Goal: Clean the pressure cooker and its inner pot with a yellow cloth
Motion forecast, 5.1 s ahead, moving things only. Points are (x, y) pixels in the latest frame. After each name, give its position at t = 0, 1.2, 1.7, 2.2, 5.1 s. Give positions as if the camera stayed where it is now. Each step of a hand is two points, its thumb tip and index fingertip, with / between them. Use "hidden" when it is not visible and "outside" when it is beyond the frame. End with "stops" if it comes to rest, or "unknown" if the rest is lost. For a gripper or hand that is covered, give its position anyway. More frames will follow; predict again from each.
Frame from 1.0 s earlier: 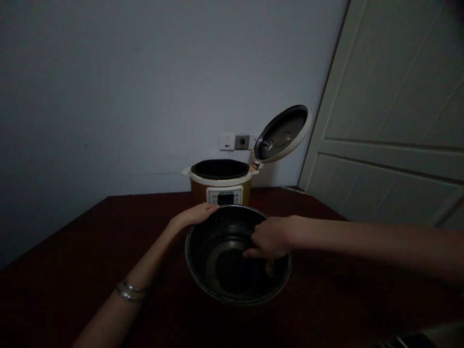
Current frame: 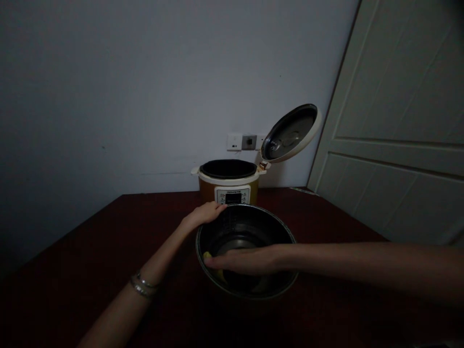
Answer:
yellow cloth with black trim: (213, 265) hidden hidden (234, 279) hidden
right hand: (204, 261)/(209, 272) (237, 297)/(235, 299) unknown

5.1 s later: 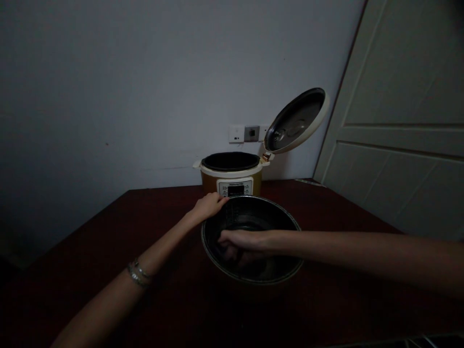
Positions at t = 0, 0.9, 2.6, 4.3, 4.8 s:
yellow cloth with black trim: hidden (214, 214) (215, 248) (226, 239) (256, 244)
left hand: (229, 199)/(224, 207) (209, 204)/(221, 208) (212, 212)/(219, 204) (215, 214)/(224, 206) (212, 211)/(219, 203)

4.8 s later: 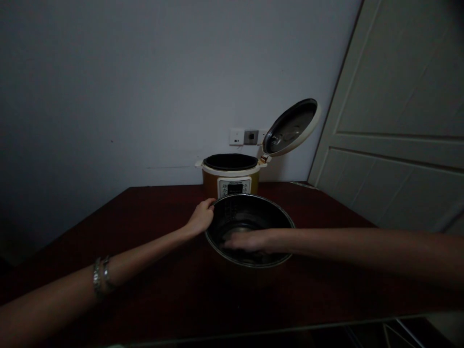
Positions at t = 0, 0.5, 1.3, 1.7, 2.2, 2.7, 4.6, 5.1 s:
yellow cloth with black trim: (253, 236) (298, 242) (259, 207) (266, 199) (245, 220) (254, 226) (280, 236) (277, 239)
left hand: (214, 206)/(219, 200) (215, 206)/(221, 201) (220, 213)/(217, 199) (251, 202)/(252, 190) (244, 207)/(246, 205) (253, 214)/(252, 214) (279, 227)/(288, 235) (284, 258)/(275, 255)
right hand: (225, 249)/(224, 260) (275, 252)/(280, 251) (274, 217)/(255, 205) (270, 195)/(255, 185) (292, 221)/(286, 206) (274, 269)/(278, 219) (268, 264)/(297, 215) (266, 264)/(299, 218)

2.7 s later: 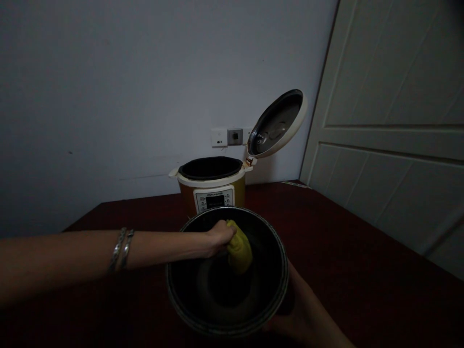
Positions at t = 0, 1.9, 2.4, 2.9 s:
yellow cloth with black trim: (239, 247) (264, 275) (255, 293) (195, 228)
left hand: (236, 232)/(236, 231) (261, 261)/(273, 273) (261, 344)/(254, 316) (187, 250)/(196, 247)
right hand: (257, 322)/(264, 241) (251, 310)/(284, 242) (248, 311)/(287, 245) (258, 307)/(265, 284)

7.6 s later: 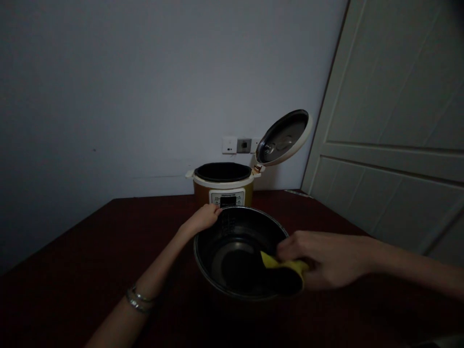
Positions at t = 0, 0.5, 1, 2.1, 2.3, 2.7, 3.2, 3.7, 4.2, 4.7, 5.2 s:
gold inner pot with dark interior: (244, 256) (244, 255) (245, 255) (249, 257) (249, 256) (248, 256) (247, 256) (248, 261) (247, 262) (246, 262) (270, 258)
yellow cloth with black trim: (284, 273) (254, 211) (274, 223) (195, 245) (202, 217) (245, 219) (273, 232) (306, 219) (316, 232) (325, 246) (307, 204)
left hand: (222, 209)/(220, 217) (221, 209)/(220, 217) (221, 209)/(218, 220) (187, 217)/(207, 224) (189, 216)/(206, 218) (203, 236)/(207, 221) (201, 232)/(202, 215) (251, 308)/(241, 286) (251, 305)/(223, 297) (249, 296)/(221, 291) (243, 204)/(228, 232)
right hand: (299, 282)/(296, 284) (265, 214)/(251, 219) (290, 236)/(286, 240) (207, 257)/(191, 252) (213, 230)/(200, 226) (248, 224)/(244, 229) (285, 233)/(278, 238) (311, 212)/(300, 208) unknown

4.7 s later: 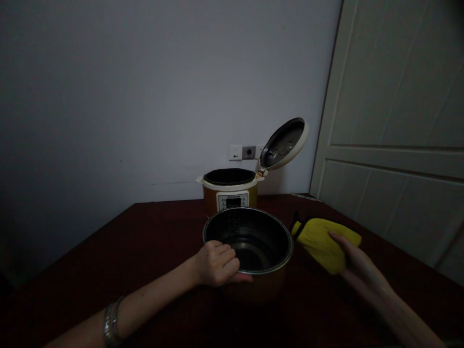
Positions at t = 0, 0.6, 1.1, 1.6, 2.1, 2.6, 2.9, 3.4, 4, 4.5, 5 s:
gold inner pot with dark interior: (248, 251) (263, 241) (260, 249) (258, 239) (239, 261) (241, 258) (241, 257) (239, 274) (233, 264) (238, 267) (243, 268)
yellow cloth with black trim: (325, 243) (302, 202) (280, 175) (235, 286) (242, 203) (220, 262) (244, 206) (235, 227) (281, 214) (243, 239) (271, 213)
left hand: (250, 278)/(226, 274) (241, 198)/(229, 221) (205, 217)/(206, 245) (202, 254)/(205, 261) (196, 252)/(208, 265) unknown
right hand: (323, 239)/(322, 231) (293, 208)/(289, 206) (274, 183)/(267, 192) (225, 315)/(207, 285) (240, 215)/(230, 208) (220, 311)/(200, 266) (246, 228)/(225, 210) (244, 262)/(219, 238) (273, 214)/(260, 215) (243, 283)/(224, 243) (271, 220)/(255, 201)

